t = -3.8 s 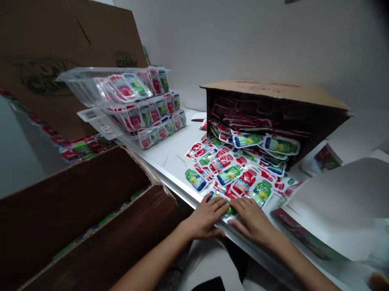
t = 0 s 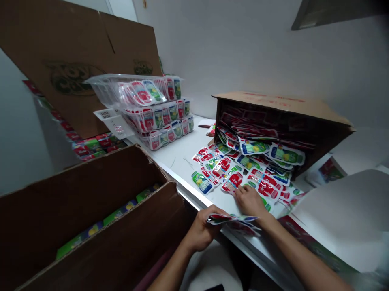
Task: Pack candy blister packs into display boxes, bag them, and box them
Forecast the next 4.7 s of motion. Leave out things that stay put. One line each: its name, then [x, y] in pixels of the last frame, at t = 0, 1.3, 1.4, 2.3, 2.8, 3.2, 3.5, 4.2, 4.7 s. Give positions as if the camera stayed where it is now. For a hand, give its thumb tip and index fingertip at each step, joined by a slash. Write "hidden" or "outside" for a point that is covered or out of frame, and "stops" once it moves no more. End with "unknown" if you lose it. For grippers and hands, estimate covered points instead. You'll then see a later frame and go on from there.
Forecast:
stack of red and green candy blister packs: [234, 223] [232, 220] [235, 223] [236, 221] [239, 210] [239, 211] [239, 212] [236, 203] [223, 217]
left hand: [227, 225]/[229, 221] [222, 221]/[223, 216] [223, 225]/[225, 219] [226, 224]/[225, 202] [235, 213]/[233, 208] [232, 216]/[229, 192] [235, 214]/[229, 205] [234, 214]/[219, 182] [222, 226]/[217, 212]
right hand: [235, 195]/[236, 194] [232, 190]/[235, 189] [228, 198]/[231, 192] [262, 201]/[245, 191] [248, 190]/[247, 195] [261, 189]/[250, 186] [247, 186]/[244, 189] [237, 215]/[240, 194] [228, 180]/[224, 171]

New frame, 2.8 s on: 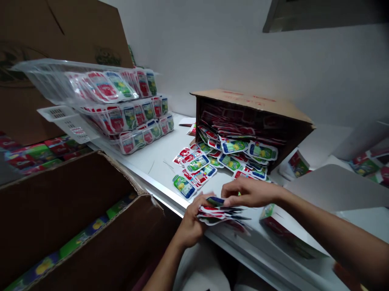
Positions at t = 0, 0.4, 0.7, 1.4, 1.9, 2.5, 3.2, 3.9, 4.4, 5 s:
stack of red and green candy blister packs: [222, 215] [222, 216] [222, 217] [219, 206] [206, 225] [214, 223] [213, 230] [210, 227] [204, 223] [199, 228]
left hand: [218, 220]/[215, 214] [216, 222]/[211, 197] [218, 220]/[212, 211] [218, 219]/[201, 186] [205, 236]/[200, 221] [209, 230]/[206, 219] [208, 236]/[205, 225] [205, 234]/[203, 220] [199, 235]/[195, 221] [195, 241]/[190, 222]
right hand: [229, 194]/[229, 198] [242, 187]/[232, 185] [229, 188]/[226, 191] [220, 219]/[223, 196] [211, 182]/[207, 173] [217, 186]/[218, 186] [216, 210]/[211, 196] [207, 185]/[208, 194] [203, 171]/[197, 170] [197, 194]/[191, 182]

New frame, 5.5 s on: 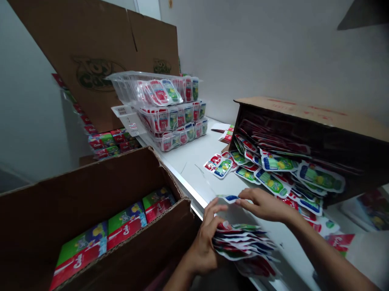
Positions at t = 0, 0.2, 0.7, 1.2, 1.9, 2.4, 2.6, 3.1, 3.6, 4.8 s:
stack of red and green candy blister packs: [244, 246] [246, 241] [240, 233] [235, 228] [239, 223] [248, 228] [248, 228] [250, 228] [252, 230] [252, 224]
left hand: [234, 254]/[231, 234] [236, 248]/[232, 228] [231, 248]/[224, 224] [232, 239]/[224, 219] [231, 231]/[230, 213] [239, 234]/[238, 219] [240, 235]/[240, 218] [242, 238]/[238, 218] [241, 240]/[240, 222] [247, 235]/[243, 219]
right hand: [236, 203]/[244, 212] [241, 219]/[255, 231] [222, 175]/[215, 172] [243, 197]/[232, 207] [233, 190]/[237, 196] [263, 183]/[268, 179] [271, 182]/[268, 182] [259, 217]/[248, 217] [258, 179]/[254, 179] [276, 174]/[269, 167]

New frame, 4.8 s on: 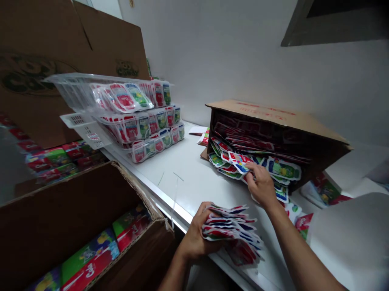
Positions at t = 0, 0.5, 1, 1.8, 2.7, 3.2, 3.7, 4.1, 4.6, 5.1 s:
stack of red and green candy blister packs: [232, 230] [233, 231] [233, 218] [237, 219] [315, 225] [379, 246] [360, 240] [351, 243] [360, 261] [287, 242]
red and green display box with lid: [343, 249] [343, 249] [343, 249] [343, 249] [343, 249] [343, 249] [343, 249] [344, 253] [353, 266] [268, 239]
left hand: [229, 244]/[224, 227] [227, 246]/[223, 221] [232, 234]/[209, 195] [236, 255]/[209, 194] unknown
right hand: [250, 173]/[244, 167] [243, 206]/[233, 209] [236, 244]/[256, 202] [241, 241]/[237, 215] [322, 252]/[313, 227] [387, 249]/outside [369, 251]/[388, 250] [365, 243]/outside [351, 268]/[323, 231] outside

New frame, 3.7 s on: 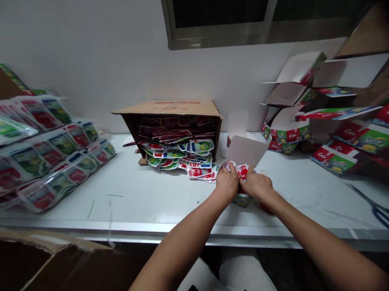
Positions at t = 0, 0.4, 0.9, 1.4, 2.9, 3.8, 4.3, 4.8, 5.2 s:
stack of red and green candy blister packs: [238, 173] [234, 177] [238, 185] [202, 199] [194, 199] [190, 199] [195, 209] stops
red and green display box with lid: [241, 188] [236, 185] [238, 190] [197, 205] [190, 206] [197, 217] [200, 221] [201, 217] [202, 217]
left hand: [239, 176]/[229, 163] [224, 169]/[221, 163] [214, 167]/[222, 166] [176, 202]/[181, 210] [176, 205]/[170, 198] [170, 224]/[174, 213] [174, 210]/[178, 199] [169, 206]/[179, 199] [188, 209]/[180, 201]
right hand: [241, 177]/[250, 171] [237, 174]/[245, 160] [234, 192]/[223, 179] [247, 190]/[243, 185] unknown

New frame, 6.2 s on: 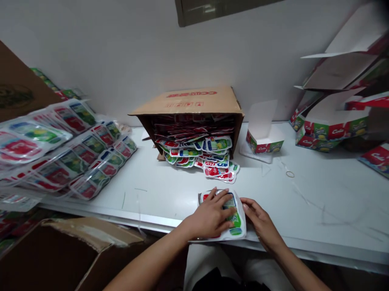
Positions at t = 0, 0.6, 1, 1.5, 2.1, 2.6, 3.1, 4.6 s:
left hand: [234, 226]/[242, 211] [234, 226]/[243, 206] [236, 229]/[241, 210] [246, 215]/[242, 215] [243, 212]/[240, 209] [242, 208]/[241, 210] [205, 179]/[202, 178] [214, 221]/[203, 193]
right hand: [244, 204]/[238, 201] [238, 207]/[239, 202] [239, 215]/[240, 205] [245, 221]/[245, 212] [241, 223]/[244, 211] [240, 226]/[245, 206] [242, 225]/[238, 210] [239, 225]/[244, 203]

